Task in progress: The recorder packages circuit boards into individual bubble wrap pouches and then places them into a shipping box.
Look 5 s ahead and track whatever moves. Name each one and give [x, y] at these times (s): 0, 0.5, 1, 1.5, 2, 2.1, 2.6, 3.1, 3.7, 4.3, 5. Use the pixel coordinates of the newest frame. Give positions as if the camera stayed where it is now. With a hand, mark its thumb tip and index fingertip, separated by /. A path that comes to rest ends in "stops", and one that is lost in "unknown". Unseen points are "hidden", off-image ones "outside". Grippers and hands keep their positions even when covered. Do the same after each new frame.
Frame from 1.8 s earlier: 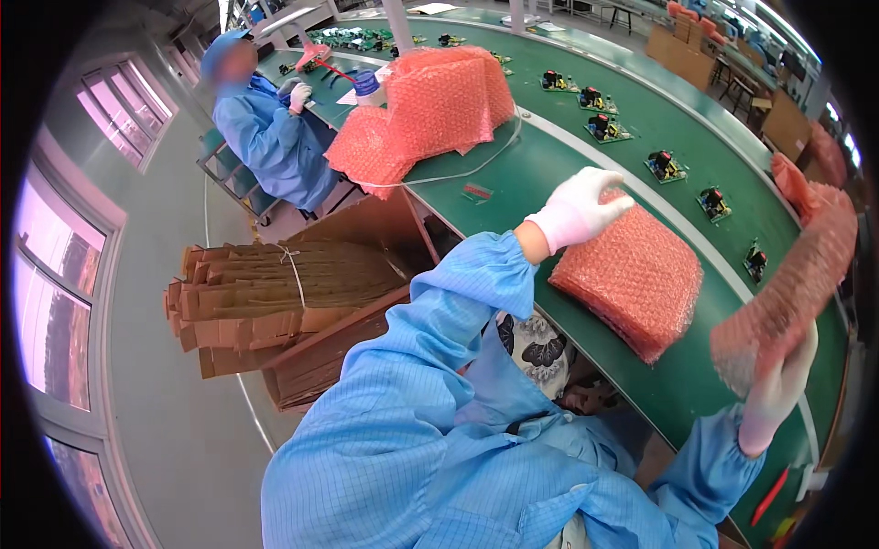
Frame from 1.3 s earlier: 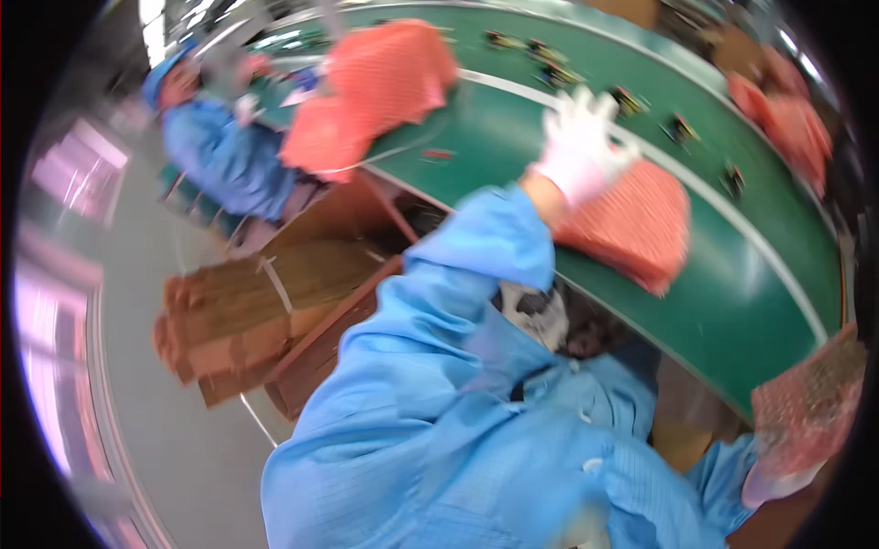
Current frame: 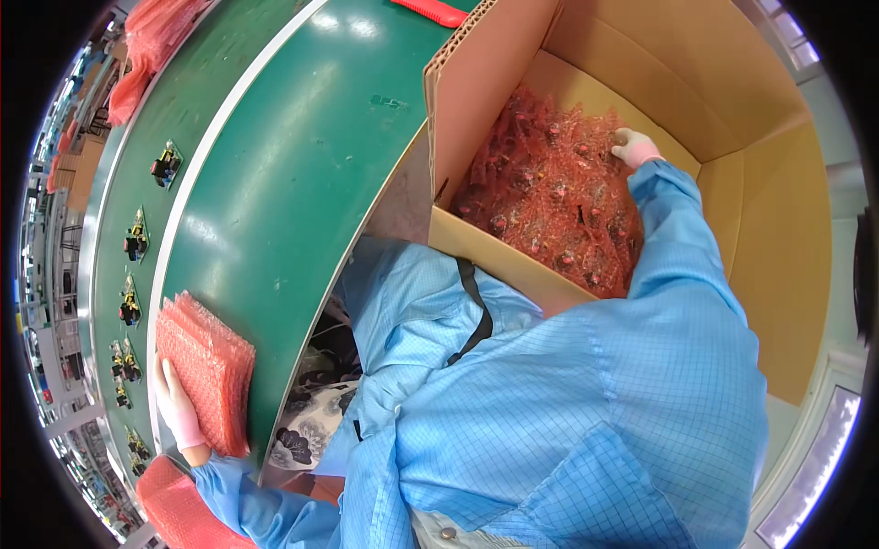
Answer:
pink bubble pouch containing a circuit board: [604, 143] [627, 153] hidden hidden hidden hidden hidden hidden hidden hidden hidden
green circuit board: [166, 165] [166, 165] [166, 165] [162, 150] [192, 124] [182, 128] [110, 306] [183, 392] [176, 422] [153, 443] [652, 184]
pink bubble wrap pouch: [206, 371] [206, 371] [206, 371] [206, 371] [206, 371] [206, 371] [205, 377] [173, 404] [184, 424] [163, 451] [651, 180]
left hand: [165, 363]/[157, 354] [165, 364]/[158, 353] [168, 367]/[146, 357] [197, 329]/[169, 322] [199, 327]/[172, 322] [199, 325]/[172, 320] [198, 349]/[195, 353] [178, 399]/[170, 395] [145, 426]/[136, 405] [136, 469]/[123, 453] [165, 354]/[160, 340]
right hand: [611, 149]/[615, 134] [623, 167]/[627, 159] [583, 174]/[587, 175] [148, 184]/[141, 165] [178, 141]/[187, 125] [168, 145]/[180, 128] [126, 301]/[100, 303] [207, 366]/[181, 373] [171, 353]/[157, 354] [186, 392]/[168, 413] [657, 189]/[661, 180]

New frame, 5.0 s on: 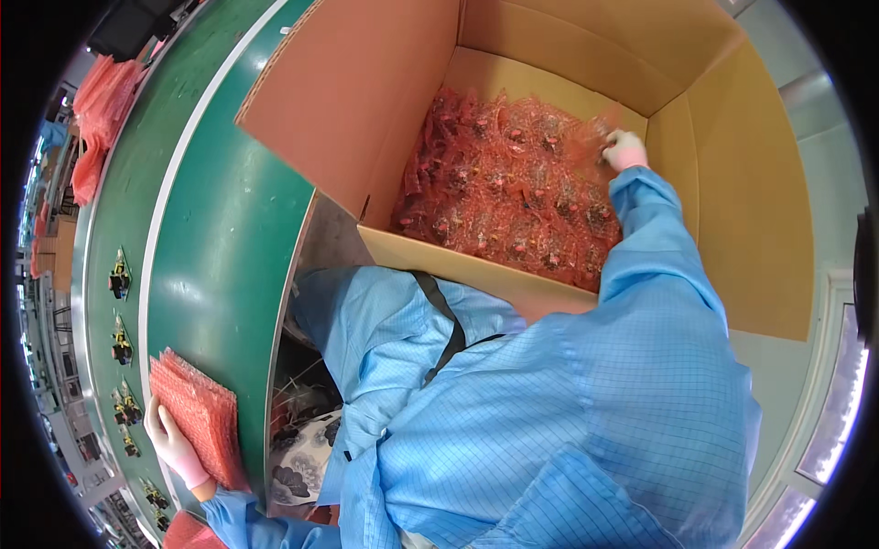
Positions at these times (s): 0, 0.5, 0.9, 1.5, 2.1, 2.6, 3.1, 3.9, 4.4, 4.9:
green circuit board: [119, 276] [119, 276] [119, 276] [123, 259] [99, 353] [192, 414] [190, 428] [143, 457] [639, 113] [594, 162]
pink bubble wrap pouch: [196, 416] [196, 416] [196, 416] [196, 416] [209, 412] [187, 420] [179, 412] [160, 443] [637, 110] [591, 158]
left hand: [159, 408]/[153, 397] [171, 409]/[164, 399] [174, 400]/[165, 394] [177, 392]/[167, 390] [191, 410]/[180, 410] [178, 441]/[171, 441] [170, 440]/[161, 434] [190, 466]/[186, 461] [145, 470]/[143, 459] [131, 404]/[129, 387]
right hand: [605, 152]/[608, 142] [582, 160]/[585, 145] [207, 359]/[199, 350] [117, 264]/[119, 241] [116, 341]/[96, 335] [207, 387]/[191, 411] [194, 417]/[179, 420] [177, 455]/[160, 473] [645, 115]/[645, 101] [596, 166]/[595, 151]

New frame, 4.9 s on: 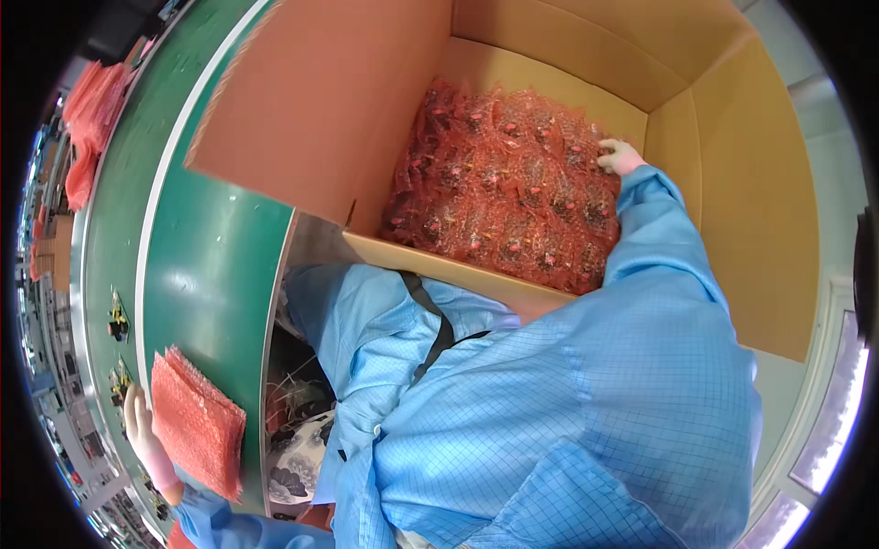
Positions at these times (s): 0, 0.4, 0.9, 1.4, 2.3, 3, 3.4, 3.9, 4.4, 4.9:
green circuit board: [118, 318] [118, 318] [125, 291] [101, 313] [183, 401] [190, 422] [194, 445] [164, 428] outside [656, 140]
pink bubble wrap pouch: [198, 420] [198, 420] [198, 420] [197, 405] [189, 449] [180, 430] [200, 445] [159, 431] [519, 17] [652, 137]
left hand: [131, 400]/[129, 383] [188, 374]/[162, 358] [191, 358]/[165, 347] [174, 348]/[169, 344] [161, 417]/[165, 416] [161, 436]/[158, 425] [161, 461]/[155, 454] [159, 475]/[151, 466] [157, 423]/[152, 409] [168, 403]/[160, 391]
right hand: [598, 163]/[598, 148] [356, 374]/[333, 367] [123, 297]/[121, 278] [103, 305]/[98, 294] [184, 351]/[163, 371] [194, 402]/[165, 404] [153, 401]/[152, 431] [169, 404]/[161, 426] unknown

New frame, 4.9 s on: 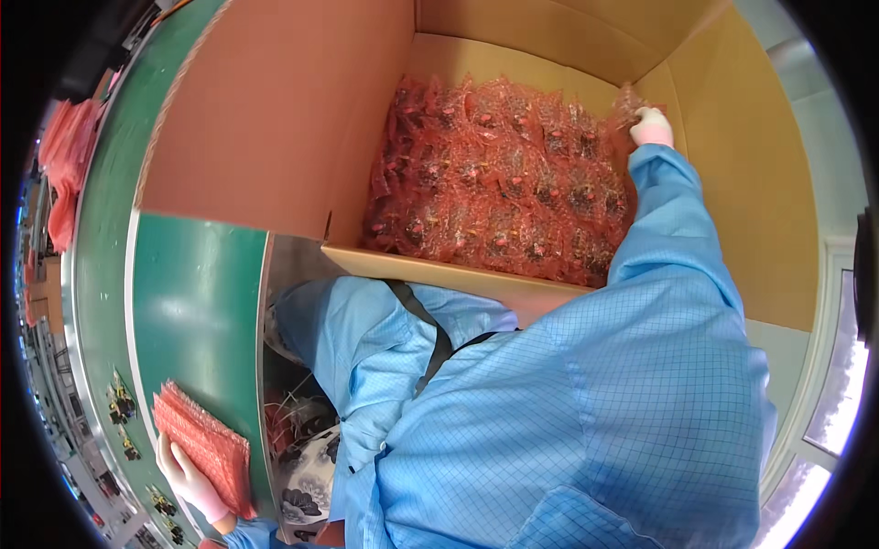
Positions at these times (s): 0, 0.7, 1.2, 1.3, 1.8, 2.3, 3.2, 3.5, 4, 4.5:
green circuit board: [124, 398] [124, 398] [124, 398] [124, 398] [118, 371] [92, 384] [172, 469] [193, 494] [213, 275] outside
pink bubble wrap pouch: [203, 442] [203, 442] [203, 442] [203, 442] [203, 442] [201, 444] [178, 472] [193, 493] [116, 501] outside
left hand: [171, 446]/[162, 434] [166, 449]/[149, 434] [206, 437]/[172, 428] [203, 444]/[169, 436] [182, 415]/[156, 407] [187, 427]/[170, 425] [165, 471]/[157, 466] [163, 525]/[151, 511] [170, 541]/[158, 529] [175, 445]/[166, 435]
right hand: [638, 128]/[635, 115] [637, 100]/[641, 85] unknown

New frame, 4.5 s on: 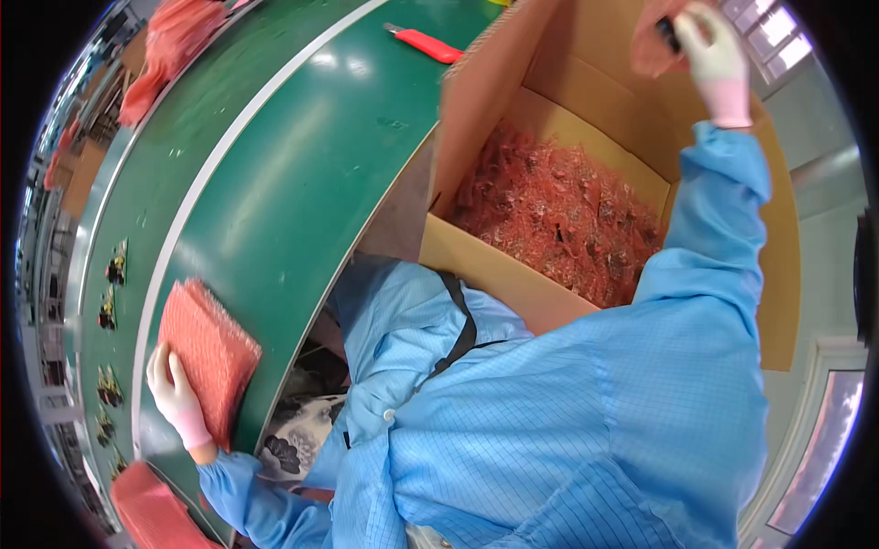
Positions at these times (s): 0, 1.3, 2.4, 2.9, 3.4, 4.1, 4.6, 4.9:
green circuit board: [117, 265] [117, 265] [106, 259] [118, 285] [169, 359] [156, 374] [633, 15] [577, 114]
pink bubble wrap pouch: [209, 354] [209, 354] [209, 354] [198, 375] [177, 368] [156, 364] [618, 33] [572, 114]
left hand: [169, 362]/[163, 350] [229, 362]/[180, 325] [198, 339]/[165, 320] [187, 371]/[184, 373] [169, 378]/[157, 373] [158, 407]/[155, 401] [154, 406]/[153, 399] [165, 419]/[157, 414]

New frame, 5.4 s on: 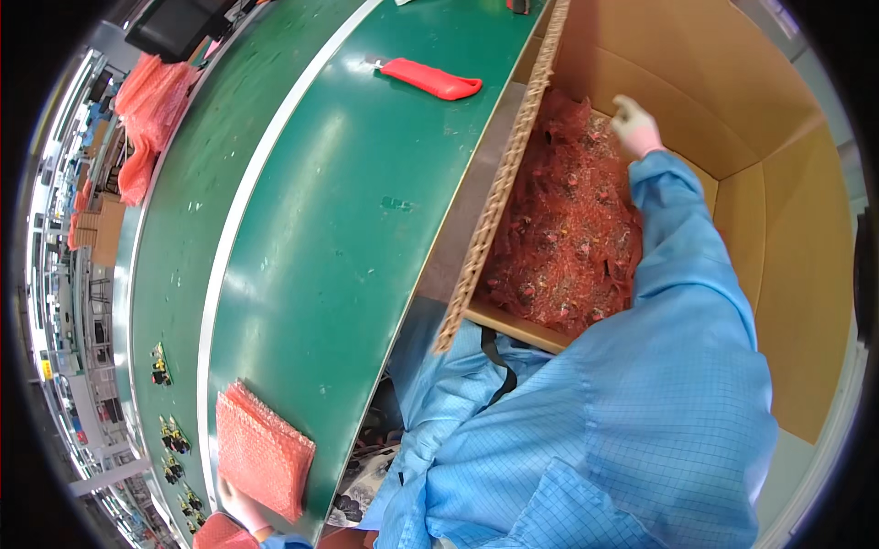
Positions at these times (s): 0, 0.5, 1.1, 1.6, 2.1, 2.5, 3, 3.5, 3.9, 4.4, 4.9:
green circuit board: [159, 365] [159, 365] [172, 349] [173, 366] [279, 366] [254, 438] [230, 434] [249, 444] [234, 432] [253, 439] [261, 458]
pink bubble wrap pouch: [262, 450] [262, 450] [262, 450] [262, 450] [259, 444] [247, 453] [232, 449] [241, 443] [230, 452] [240, 459] [262, 459]
left hand: [226, 474]/[217, 467] [251, 388]/[236, 376] [263, 370]/[261, 358] [237, 403]/[221, 399] [266, 430]/[261, 430] [248, 452]/[238, 449] [241, 455]/[231, 452] [272, 438]/[261, 436] [238, 444]/[231, 447] [243, 437]/[234, 434] [227, 460]/[221, 455]
right hand: [615, 116]/[615, 98] [35, 221]/[40, 185] [165, 352]/[166, 334] [184, 343]/[173, 340] [304, 346]/[283, 332] [269, 408]/[243, 409] [247, 421]/[224, 406] [268, 434]/[248, 428] [258, 418]/[235, 410] [258, 442]/[239, 431] [263, 434]/[257, 451]

